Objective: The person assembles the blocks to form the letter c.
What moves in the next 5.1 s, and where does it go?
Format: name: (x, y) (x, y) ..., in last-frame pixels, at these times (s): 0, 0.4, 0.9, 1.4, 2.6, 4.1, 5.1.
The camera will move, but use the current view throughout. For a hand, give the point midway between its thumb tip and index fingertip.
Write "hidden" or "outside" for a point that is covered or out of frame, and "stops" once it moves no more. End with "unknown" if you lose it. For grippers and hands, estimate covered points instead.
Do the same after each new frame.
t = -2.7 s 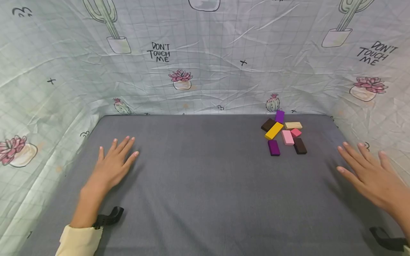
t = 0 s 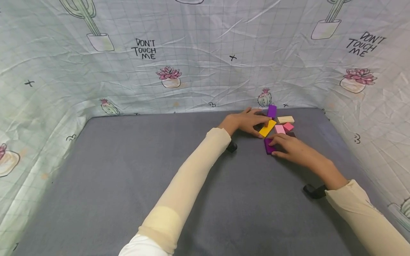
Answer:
long yellow block: (267, 129) (265, 133) (262, 138) (259, 140) (255, 136) (197, 138) (194, 142)
dark purple block: (270, 146) (276, 148) (276, 148) (276, 149) (277, 148) (248, 147) (231, 151)
left hand: (266, 132) (267, 139) (263, 142) (261, 144) (255, 142) (197, 144) (195, 148)
right hand: (271, 151) (276, 153) (275, 154) (274, 151) (276, 151) (246, 151) (230, 155)

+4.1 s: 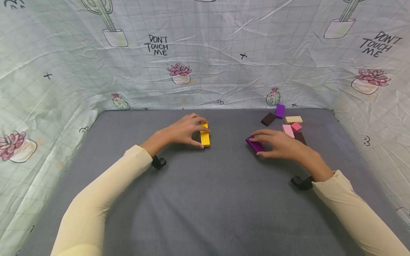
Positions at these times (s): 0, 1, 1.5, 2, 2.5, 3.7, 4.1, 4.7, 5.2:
long yellow block: (205, 134) (202, 139) (198, 142) stops
dark purple block: (256, 145) (238, 148) (231, 152) (215, 163) (209, 168) (202, 163) stops
left hand: (205, 141) (203, 145) (199, 148) (198, 147) (197, 150) stops
right hand: (254, 149) (237, 152) (229, 156) (213, 167) (206, 172) (203, 170) stops

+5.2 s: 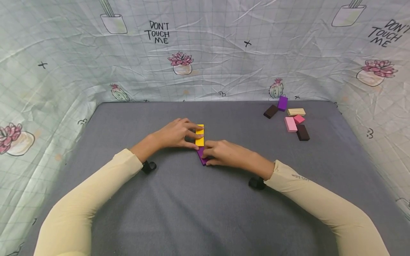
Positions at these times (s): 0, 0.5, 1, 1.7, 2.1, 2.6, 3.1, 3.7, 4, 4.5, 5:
light pink block: (291, 124) (291, 124) (291, 124) (291, 124) (291, 124) (291, 124) (291, 126) (289, 125) (287, 126) (286, 126) (277, 124)
right hand: (204, 163) (204, 163) (206, 161) (210, 157) (249, 138) (285, 127) (287, 126) (287, 127) (285, 128) (284, 128) (277, 126)

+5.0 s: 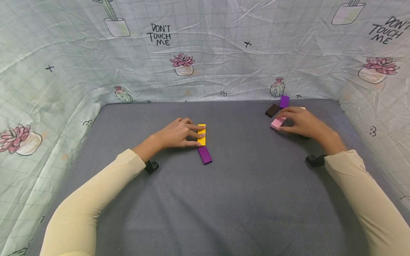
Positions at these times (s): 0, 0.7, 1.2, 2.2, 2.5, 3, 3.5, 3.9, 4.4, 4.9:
light pink block: (278, 123) (258, 118) (248, 116) (228, 114) (219, 115) (210, 115) (206, 117) stops
right hand: (278, 125) (257, 120) (247, 119) (226, 117) (217, 117) (207, 117) (203, 118) stops

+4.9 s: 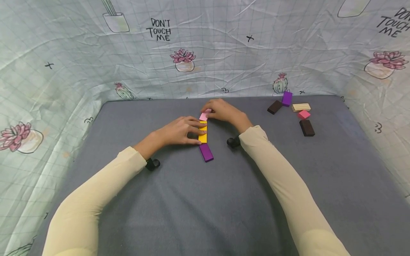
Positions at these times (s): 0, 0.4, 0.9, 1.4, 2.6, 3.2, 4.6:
left hand: (202, 139) (202, 139) (202, 139) (202, 139) (203, 139) (202, 129) (203, 126)
right hand: (202, 114) (203, 114) (205, 114) (205, 114) (206, 114) (217, 109) (304, 129)

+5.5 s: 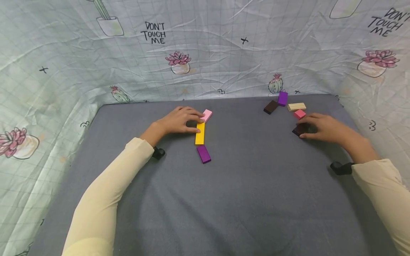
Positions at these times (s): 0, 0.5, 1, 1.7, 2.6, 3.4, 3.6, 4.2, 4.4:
dark brown block: (300, 129) (292, 124) (277, 120) (249, 113) (225, 109) (221, 106) (220, 106) stops
right hand: (299, 131) (291, 127) (275, 123) (246, 116) (222, 111) (219, 108) stops

